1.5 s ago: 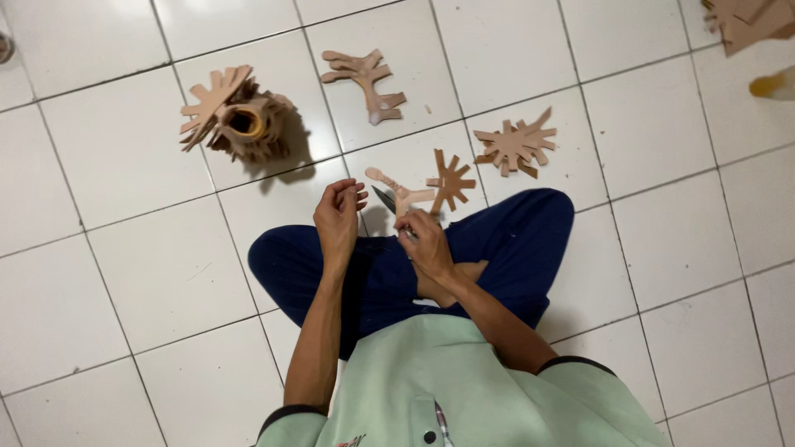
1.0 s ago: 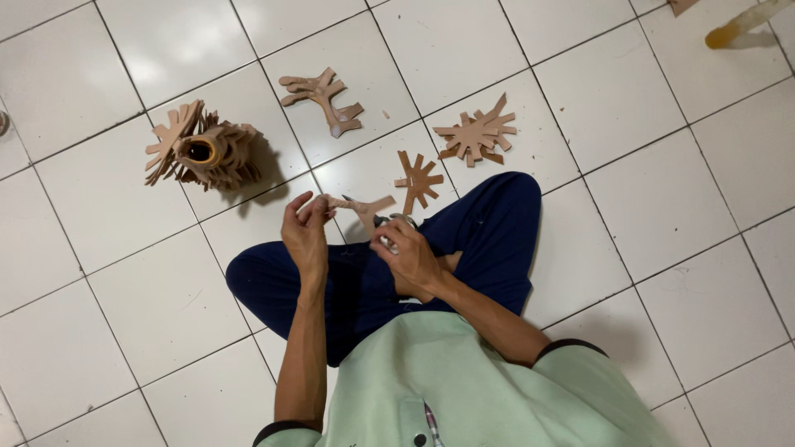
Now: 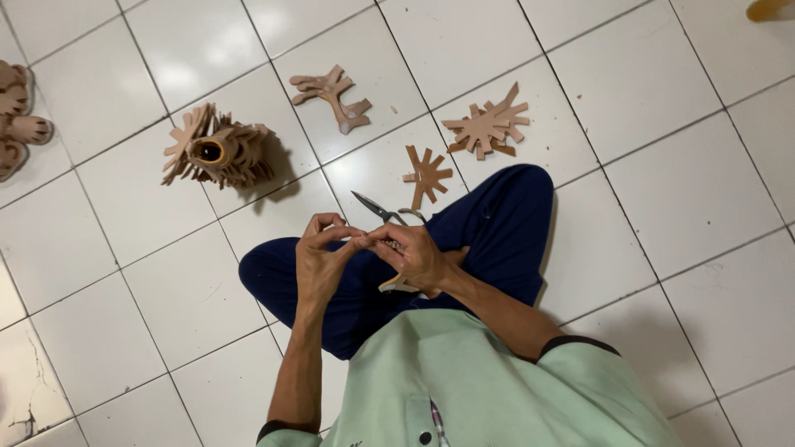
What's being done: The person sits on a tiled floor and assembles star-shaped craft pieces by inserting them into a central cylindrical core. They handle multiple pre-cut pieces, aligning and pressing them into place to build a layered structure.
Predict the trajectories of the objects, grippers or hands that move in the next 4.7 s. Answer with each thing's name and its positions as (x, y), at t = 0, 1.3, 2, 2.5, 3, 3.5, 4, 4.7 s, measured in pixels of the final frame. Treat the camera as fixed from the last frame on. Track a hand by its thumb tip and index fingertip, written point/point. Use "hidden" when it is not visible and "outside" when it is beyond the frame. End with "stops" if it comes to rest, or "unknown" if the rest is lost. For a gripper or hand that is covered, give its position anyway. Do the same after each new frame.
tan Y-shaped strap piece: (395, 281) (432, 250) (415, 239) (434, 240) (453, 247) (440, 250) (397, 250) (409, 248)
tan star-shaped cutout: (426, 175) (384, 154) (390, 180) (375, 176) (385, 199) (374, 197) (362, 176) (353, 207)
left hand: (369, 241)/(362, 231) (389, 197)/(383, 175) (389, 195)/(381, 185) (399, 197)/(390, 190) (392, 210)/(391, 195) (390, 209)/(385, 193) (377, 193)/(368, 185) (370, 214)/(362, 209)
right hand: (373, 246)/(369, 239) (418, 200)/(410, 199) (400, 201)/(399, 195) (404, 197)/(403, 188) (403, 209)/(398, 203) (397, 204)/(398, 194) (389, 194)/(384, 174) (388, 213)/(388, 200)

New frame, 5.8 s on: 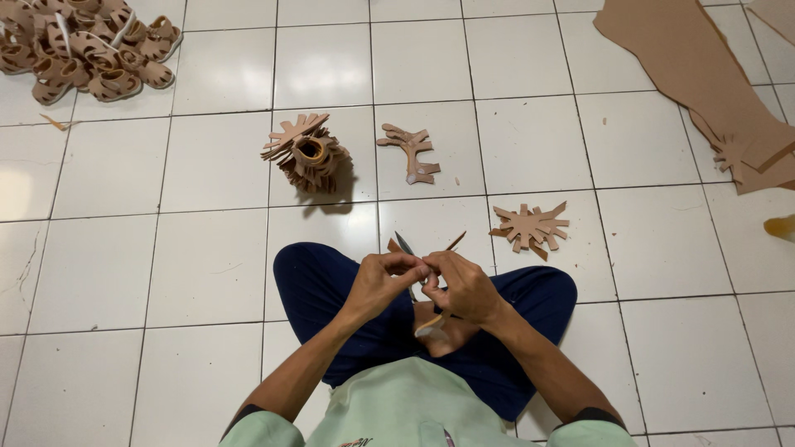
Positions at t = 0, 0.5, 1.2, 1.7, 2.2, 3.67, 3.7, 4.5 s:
tan Y-shaped strap piece: (432, 323) (432, 303) (449, 297) (419, 300) (429, 305) (422, 314) (426, 312) (436, 324)
tan star-shaped cutout: (429, 258) (429, 246) (413, 223) (404, 212) (411, 240) (427, 243) (427, 243) (411, 254)
left hand: (424, 271)/(424, 268) (426, 254)/(420, 255) (418, 251)/(416, 231) (416, 246)/(413, 226) (407, 254)/(403, 244) (405, 252)/(408, 250) (404, 252)/(407, 251) (397, 243)/(400, 244)
right hand: (431, 275)/(430, 263) (431, 261)/(435, 242) (429, 246)/(433, 235) (429, 242)/(433, 232) (410, 258)/(415, 237) (410, 263)/(412, 246) (410, 264)/(411, 247) (418, 268)/(422, 257)

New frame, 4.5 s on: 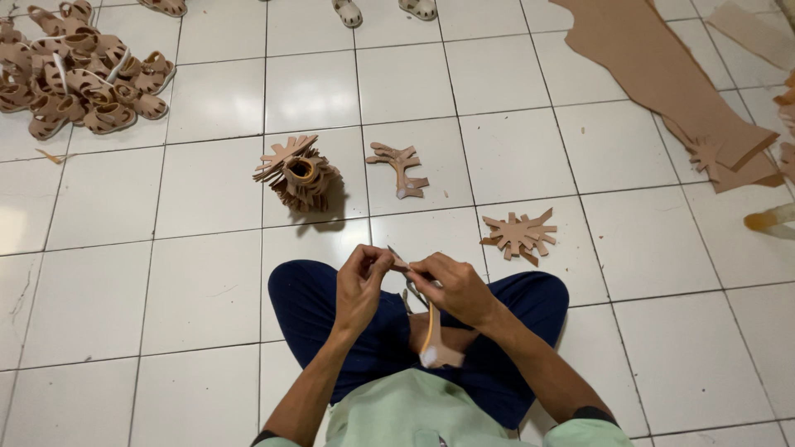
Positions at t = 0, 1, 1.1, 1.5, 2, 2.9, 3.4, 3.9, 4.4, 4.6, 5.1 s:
tan Y-shaped strap piece: (432, 333) (403, 250) (401, 241) (395, 245) (398, 241) (403, 235) (391, 257) (292, 175) (305, 169) (302, 166) (296, 168)
tan star-shaped cutout: (404, 264) (385, 218) (392, 203) (382, 210) (382, 213) (395, 205) (383, 230) (283, 136) (290, 152) (288, 151) (283, 152)
left hand: (389, 254)/(392, 256) (417, 278)/(416, 257) (401, 253)/(401, 244) (386, 239)/(398, 238) (392, 241)/(396, 229) (388, 242)/(379, 236) (380, 249)/(389, 243) (300, 173)/(290, 163) (309, 193)/(295, 180) (308, 195)/(290, 181) (291, 217)/(287, 211)
right hand: (411, 278)/(414, 267) (415, 218)/(411, 217) (431, 219)/(417, 215) (412, 231)/(406, 216) (410, 231)/(412, 220) (412, 231)/(418, 225) (401, 244)/(398, 229) (313, 167)/(306, 152) (356, 159)/(360, 156) (391, 186)/(395, 176) (398, 185)/(401, 175)

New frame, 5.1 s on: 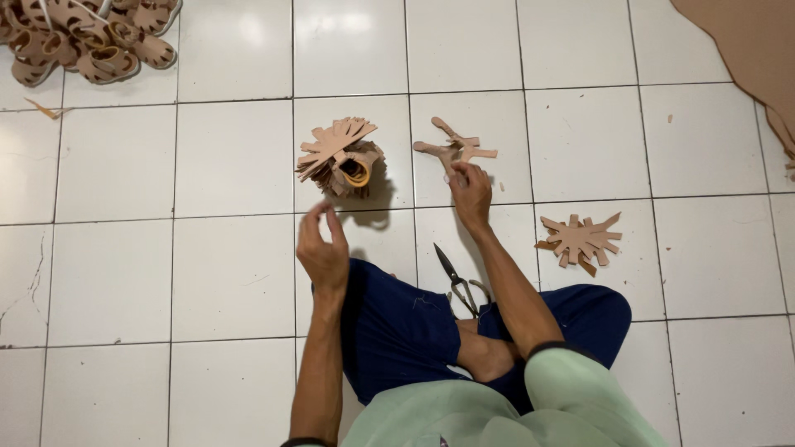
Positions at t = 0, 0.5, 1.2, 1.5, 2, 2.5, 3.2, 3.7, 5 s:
tan Y-shaped strap piece: (445, 155) (454, 235) (487, 276) (483, 333) (525, 339) (568, 361) (517, 349) (542, 356) (524, 350)
tan star-shaped cutout: (575, 237) (575, 237) (575, 237) (575, 237) (575, 237) (557, 232) (527, 210) (513, 229) (495, 259)
left hand: (332, 210)/(326, 201) (427, 205)/(421, 190) (468, 254)/(456, 230) (469, 275)/(469, 259) (544, 259)/(539, 257) (538, 232)/(553, 210) (501, 249)/(501, 220) (490, 270)/(492, 244) (484, 285)/(488, 265)
right hand: (448, 171)/(452, 161) (459, 273)/(461, 262) (471, 261)/(476, 243) (475, 280)/(478, 264) (543, 297)/(544, 285) (594, 320)/(591, 313) (529, 276)/(520, 272) (506, 271)/(504, 268) (491, 289)/(503, 284)

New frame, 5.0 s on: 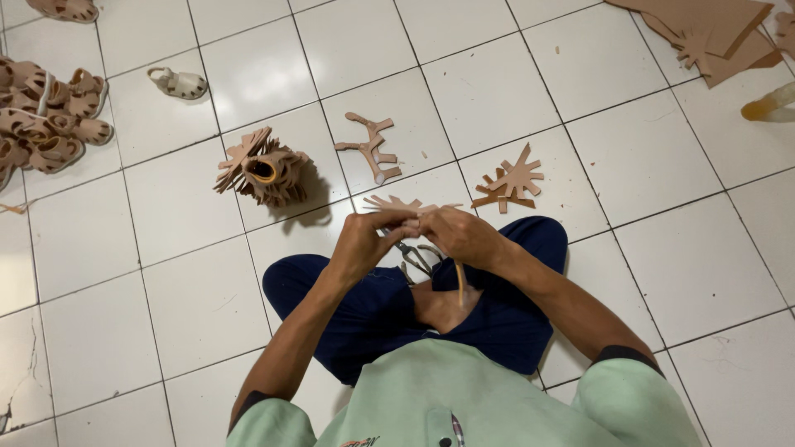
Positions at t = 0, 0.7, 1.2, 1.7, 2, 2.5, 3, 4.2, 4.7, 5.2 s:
tan Y-shaped strap piece: (461, 279) (438, 249) (433, 268) (428, 282) (423, 281) (444, 272) (399, 234) (397, 222) (403, 224) (409, 224)
tan star-shaped cutout: (410, 206) (415, 189) (407, 185) (395, 199) (409, 197) (428, 200) (387, 191) (395, 177) (382, 179) (381, 183)
left hand: (413, 235)/(413, 217) (404, 219)/(399, 208) (407, 223)/(400, 210) (396, 224)/(391, 220) (400, 222)/(397, 217) (382, 221)/(379, 216) (409, 244)/(417, 225) (389, 219)/(395, 215) (396, 221)/(399, 214) (399, 221)/(401, 213)
right hand: (422, 237)/(428, 228) (409, 232)/(405, 211) (413, 228)/(412, 203) (406, 231)/(402, 214) (407, 229)/(406, 212) (418, 228)/(421, 213) (417, 208)/(403, 202) (415, 207)/(410, 194) (410, 209)/(412, 199) (414, 206)/(417, 200)

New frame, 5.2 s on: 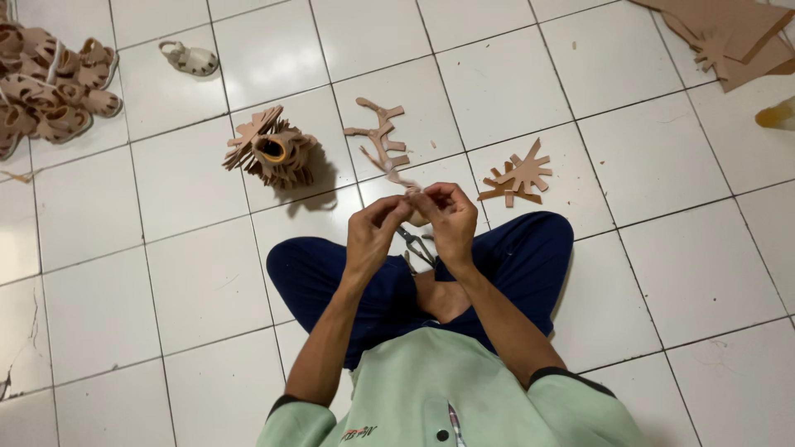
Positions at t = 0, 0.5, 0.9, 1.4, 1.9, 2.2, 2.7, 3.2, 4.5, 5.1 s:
tan Y-shaped strap piece: (415, 211) (409, 233) (356, 208) (285, 155) (292, 160) (283, 146) hidden hidden hidden hidden
tan star-shaped cutout: (389, 169) (392, 186) (333, 178) (263, 131) (269, 139) (262, 134) (251, 141) (267, 127) (277, 107) (279, 121)
tall stack of layered tan cutouts: (276, 151) (276, 151) (276, 151) (276, 151) (276, 151) (269, 145) (263, 144) (275, 140) (284, 130) (286, 135)
left hand: (405, 208)/(408, 201) (395, 228)/(399, 218) (351, 202)/(343, 187) (292, 177)/(269, 164) (292, 180)/(269, 166) (291, 160)/(275, 150) (252, 175)/(258, 179) (222, 118)/(240, 131) (319, 150)/(276, 129) (308, 156)/(284, 138)
right hand: (421, 194)/(424, 188) (415, 221)/(411, 203) (359, 195)/(350, 179) (272, 143)/(267, 120) (343, 137)/(345, 130) (295, 168)/(284, 145) (298, 163)/(288, 151) (292, 154)/(288, 141) (306, 144)/(311, 126) (315, 134)/(312, 125)

